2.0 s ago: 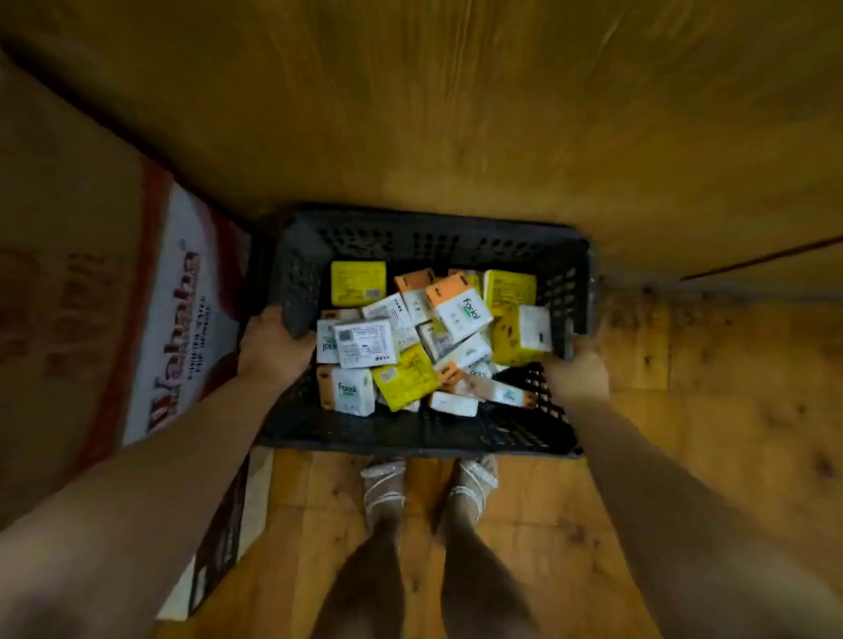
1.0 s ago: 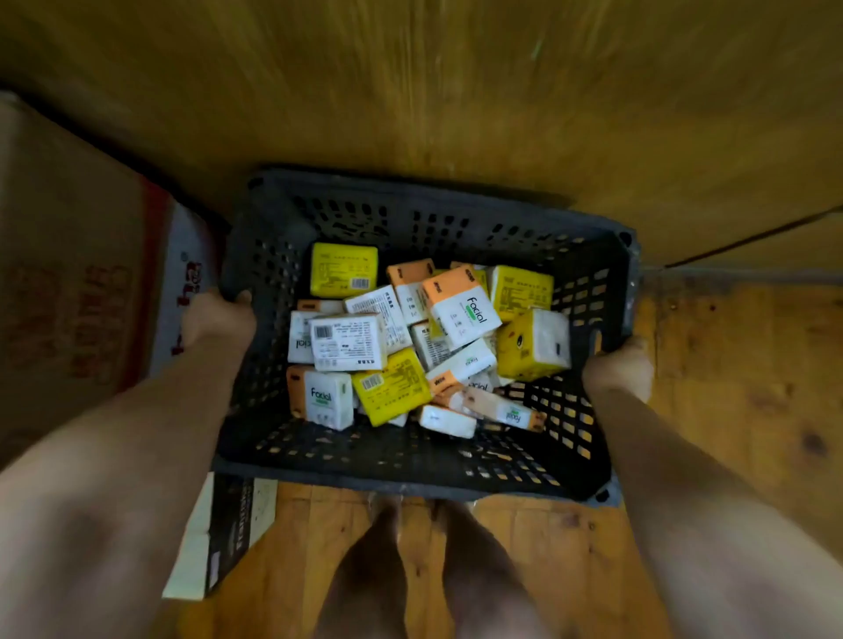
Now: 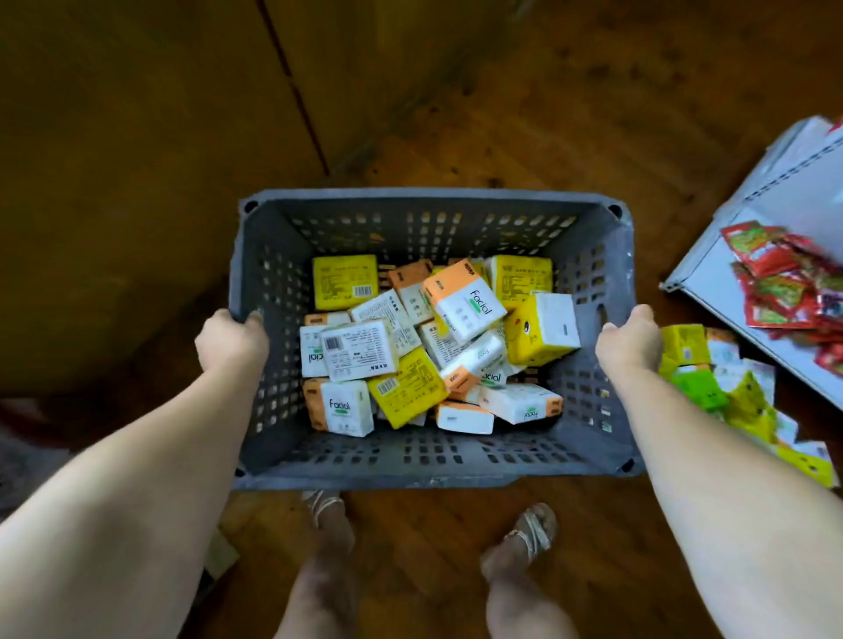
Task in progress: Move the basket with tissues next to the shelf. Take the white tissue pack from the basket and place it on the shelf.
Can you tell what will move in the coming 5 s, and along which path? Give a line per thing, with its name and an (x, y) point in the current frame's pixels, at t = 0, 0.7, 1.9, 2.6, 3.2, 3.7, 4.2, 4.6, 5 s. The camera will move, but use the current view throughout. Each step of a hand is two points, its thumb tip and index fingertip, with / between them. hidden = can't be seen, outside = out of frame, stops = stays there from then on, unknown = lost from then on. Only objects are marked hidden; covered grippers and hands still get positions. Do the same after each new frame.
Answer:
dark gray plastic basket: (435, 339) (593, 288) (614, 280) (631, 261) stops
white and orange tissue pack: (464, 299) (464, 299) (464, 299) (607, 252) (692, 222) outside outside outside outside
left hand: (252, 309)/(240, 319) (455, 295)/(443, 305) (538, 311)/(508, 316) (564, 267)/(545, 265) (640, 235)/(632, 230) outside outside outside outside
right hand: (615, 325)/(630, 323) (716, 254)/(725, 251) (665, 242)/(672, 215) (604, 262)/(609, 266) (674, 244)/(676, 237) outside outside outside outside

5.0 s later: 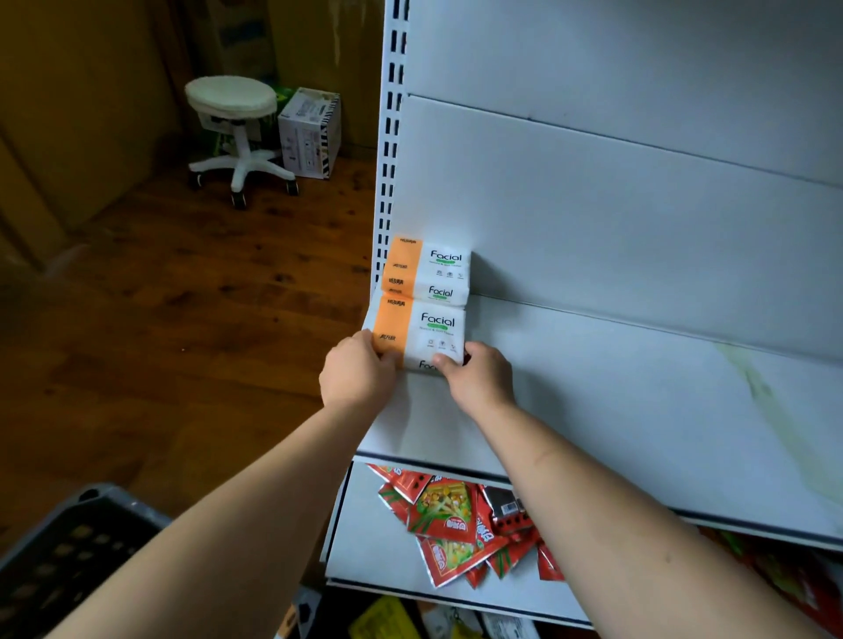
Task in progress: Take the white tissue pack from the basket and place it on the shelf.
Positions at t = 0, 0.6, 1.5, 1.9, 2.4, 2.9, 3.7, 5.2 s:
white and orange tissue pack: hidden hidden outside outside (200, 414) (413, 338) (420, 316) hidden
left hand: (394, 347)/(380, 355) (191, 504)/(154, 480) outside outside outside (374, 352)/(355, 326) (393, 328)/(372, 317) outside
right hand: (434, 354)/(448, 354) (243, 490)/(263, 468) outside outside/(163, 629) (182, 422)/(221, 391) (440, 352)/(446, 362) (446, 338)/(459, 345) outside/(288, 634)

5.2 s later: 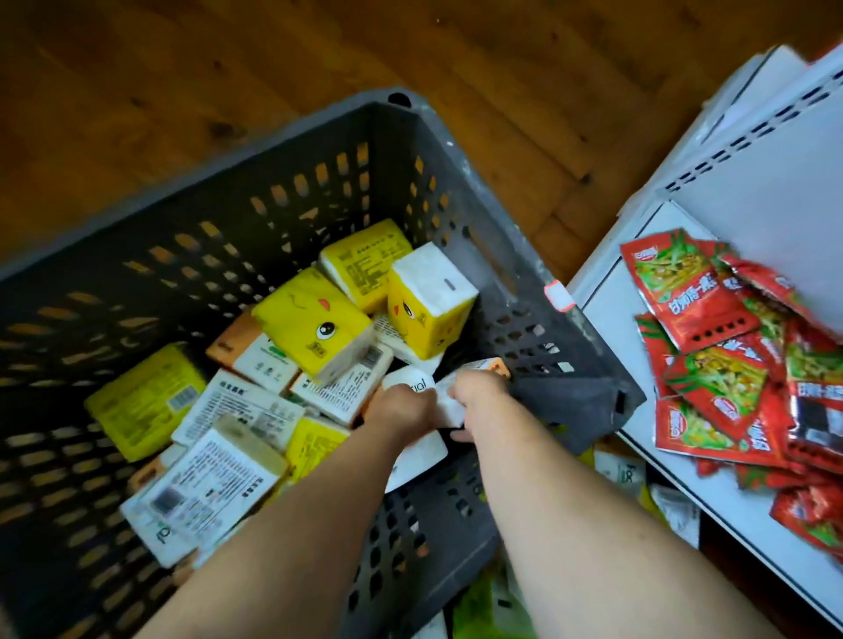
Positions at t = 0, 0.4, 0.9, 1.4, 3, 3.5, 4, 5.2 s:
white and orange tissue pack: (468, 389) (430, 396) hidden hidden hidden hidden hidden hidden
left hand: (429, 386)/(423, 406) (397, 426)/(388, 413) unknown
right hand: (453, 385)/(476, 385) (445, 434)/(448, 388) unknown

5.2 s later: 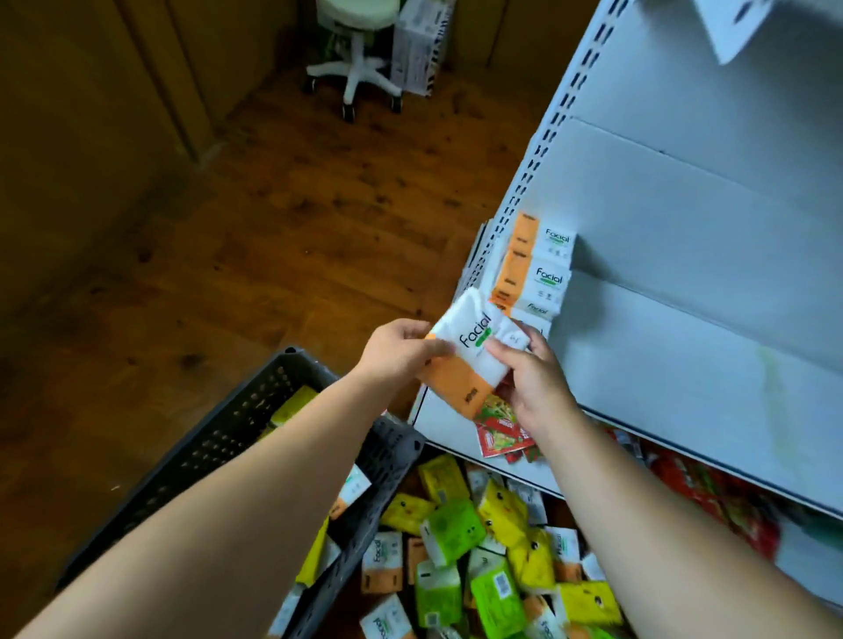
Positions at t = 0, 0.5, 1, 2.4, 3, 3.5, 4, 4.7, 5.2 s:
white and orange tissue pack: (472, 352) (528, 332) (521, 321) hidden (512, 320) stops
white and orange tissue pack: hidden hidden hidden (345, 485) (335, 424) (588, 348) (604, 364) (592, 289) (593, 277)
left hand: (452, 350)/(450, 342) (493, 324)/(482, 314) (504, 331)/(486, 304) (334, 496)/(326, 502) (303, 442)/(295, 421) (560, 355)/(538, 325) (596, 385)/(586, 379) (599, 317)/(578, 289) (599, 311)/(595, 289)
right hand: (482, 345)/(494, 318) (548, 345)/(545, 359) (544, 333)/(555, 341) (350, 469)/(358, 467) (349, 439)/(357, 426) (595, 373)/(616, 360) (605, 386)/(615, 369) (595, 306)/(608, 298) (612, 309)/(623, 293)

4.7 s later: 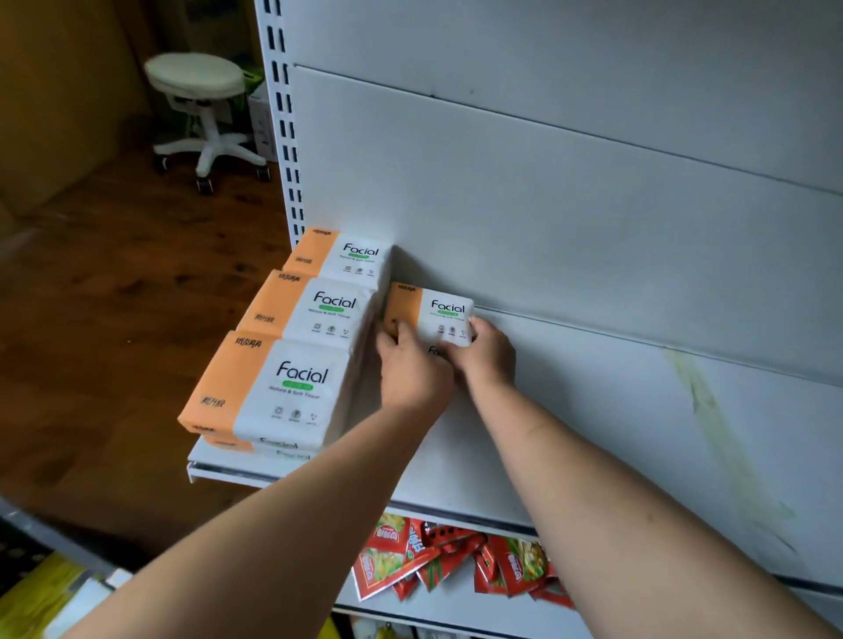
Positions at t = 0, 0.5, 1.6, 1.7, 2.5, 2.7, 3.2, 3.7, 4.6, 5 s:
white and orange tissue pack: (428, 316) (427, 299) hidden hidden hidden hidden (427, 299) stops
white and orange tissue pack: hidden hidden hidden hidden outside outside outside (135, 328) (418, 363) (414, 352)
left hand: (431, 353)/(402, 318) (428, 343)/(426, 314) outside outside outside outside outside outside/(1, 302) (423, 411)/(397, 396) (423, 401)/(411, 385)
right hand: (437, 339)/(458, 325) (463, 338)/(477, 315) outside outside outside outside outside (236, 357)/(237, 360) (447, 401)/(445, 389) (447, 386)/(449, 374)

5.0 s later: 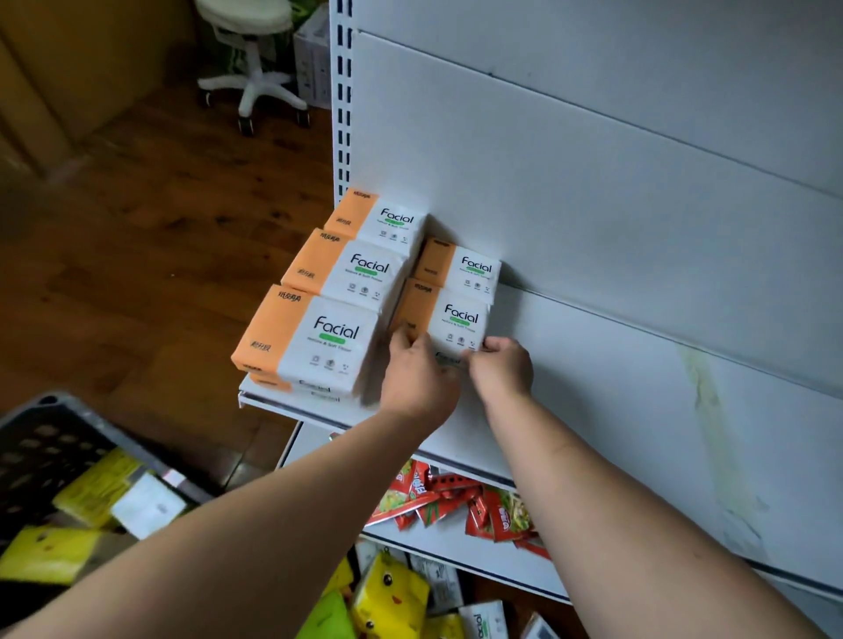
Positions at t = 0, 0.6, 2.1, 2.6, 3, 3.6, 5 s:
white and orange tissue pack: hidden hidden outside outside outside outside (417, 384)
left hand: (444, 365)/(434, 350) (326, 341)/(329, 286) outside/(30, 622) outside outside outside (399, 443)/(394, 393)
right hand: (466, 354)/(469, 344) (419, 334)/(413, 313) (73, 626)/(89, 627) outside outside (79, 431)/(107, 395) (448, 412)/(471, 391)

